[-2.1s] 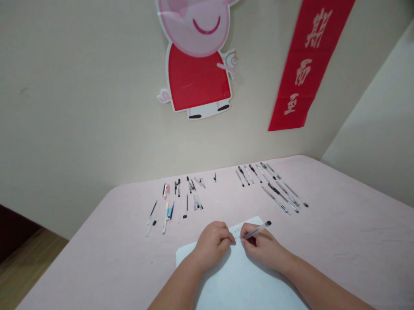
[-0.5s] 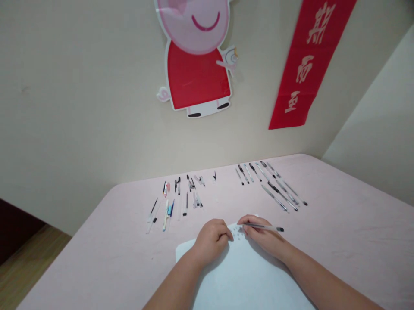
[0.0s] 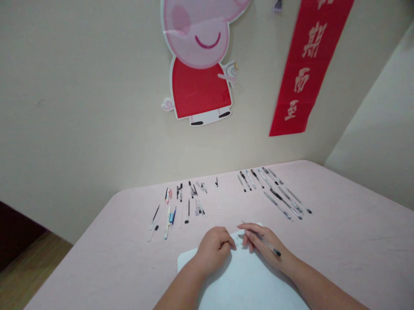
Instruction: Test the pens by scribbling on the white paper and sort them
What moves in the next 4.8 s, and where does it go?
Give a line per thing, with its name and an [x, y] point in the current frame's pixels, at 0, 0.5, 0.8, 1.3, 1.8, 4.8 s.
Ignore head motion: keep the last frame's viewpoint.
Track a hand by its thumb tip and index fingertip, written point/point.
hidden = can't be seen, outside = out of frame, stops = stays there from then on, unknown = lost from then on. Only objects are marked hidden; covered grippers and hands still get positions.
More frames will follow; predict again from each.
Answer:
clear pen with black end: [262, 239] [234, 215] [224, 209] stops
left hand: [225, 246]/[238, 251] [224, 234]/[231, 237] [224, 232]/[231, 237] [221, 232]/[227, 231] [214, 229]/[218, 223] [219, 220]/[216, 216]
right hand: [244, 230]/[236, 229] [225, 214]/[221, 208] [221, 210]/[214, 201] [222, 213]/[215, 203] [223, 215]/[217, 201] [222, 198]/[212, 208]

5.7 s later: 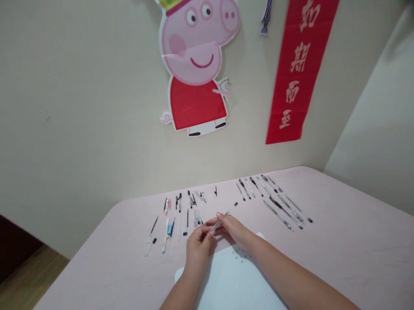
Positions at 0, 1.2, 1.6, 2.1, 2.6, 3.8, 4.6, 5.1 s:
clear pen with black end: [221, 220] [235, 199] [232, 202] [235, 198] [234, 196] [234, 192] stops
right hand: [216, 213]/[207, 225] [239, 202]/[234, 198] [240, 209]/[233, 202] [240, 206]/[235, 200] [240, 205]/[235, 203] [231, 208]/[232, 214] [227, 205]/[223, 204] [210, 199]/[207, 193]

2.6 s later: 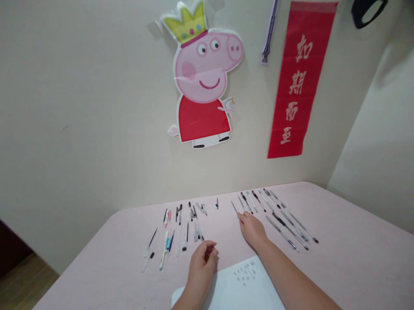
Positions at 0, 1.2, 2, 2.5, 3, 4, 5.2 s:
thin black ink refill: [217, 203] [217, 203] [217, 203] [218, 200] [221, 213] [224, 217] [224, 217]
right hand: [242, 220]/[237, 217] [233, 223]/[234, 230] [229, 219]/[224, 218] [212, 212]/[208, 206] [221, 226]/[215, 221] [215, 237]/[211, 230] [234, 225]/[233, 227]

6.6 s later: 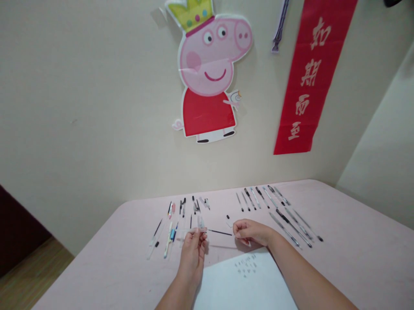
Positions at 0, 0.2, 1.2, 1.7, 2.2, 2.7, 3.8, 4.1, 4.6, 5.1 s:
clear pen barrel: [195, 230] [197, 230] [207, 235] [208, 235] [200, 233] stops
small black pen end cap: [228, 217] [228, 217] [228, 217] [228, 217] [228, 217] [230, 217] [220, 230] [220, 230] stops
left hand: [199, 229]/[199, 232] [204, 228]/[203, 231] [219, 237]/[216, 236] [220, 238]/[217, 237] [212, 233]/[210, 233] [210, 234]/[209, 232] stops
right hand: [237, 238]/[238, 237] [236, 238]/[238, 237] [228, 239]/[224, 235] [225, 239]/[221, 235] [234, 218]/[229, 215] [233, 220]/[228, 220] [219, 232]/[221, 229] stops

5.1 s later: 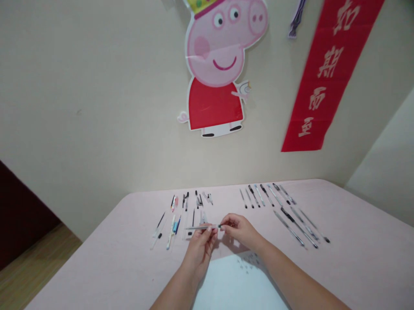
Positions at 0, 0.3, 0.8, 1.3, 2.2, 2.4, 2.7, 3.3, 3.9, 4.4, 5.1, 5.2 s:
right hand: [220, 228]/[222, 227] [220, 229]/[223, 229] [221, 229]/[224, 232] [222, 230]/[222, 230] [221, 226]/[225, 231] [222, 222]/[226, 233] [221, 225]/[226, 234] [221, 223]/[228, 238] [221, 223]/[225, 233] [220, 226]/[224, 231] [221, 226]/[226, 236] [221, 226]/[226, 236]

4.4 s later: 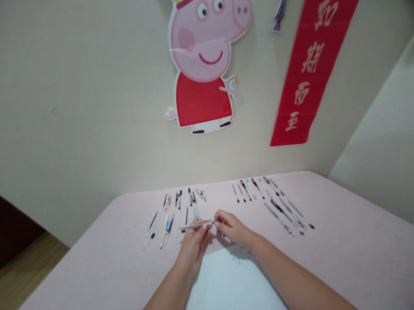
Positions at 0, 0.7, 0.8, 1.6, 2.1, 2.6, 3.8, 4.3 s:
clear pen barrel: [196, 226] [196, 226] [196, 226] [214, 228] [220, 227] [259, 240] [273, 240] [251, 243]
small black pen end cap: [213, 222] [214, 223] [214, 223] [216, 250] [224, 245] [277, 250] [289, 230] [269, 235]
white sheet of paper: [232, 286] [232, 286] [232, 286] [232, 286] [232, 286] [232, 286] [239, 309] outside
left hand: [209, 224]/[206, 222] [210, 225]/[206, 223] [210, 225]/[207, 223] [221, 231]/[219, 238] [216, 228]/[220, 238] [225, 249]/[230, 253] outside/[253, 293] outside/[253, 295]
right hand: [212, 222]/[216, 226] [213, 222]/[218, 230] [213, 222]/[219, 231] [219, 227]/[204, 214] [218, 222]/[208, 216] [245, 234]/[238, 227] [255, 243]/[258, 247] [235, 254]/[234, 252]

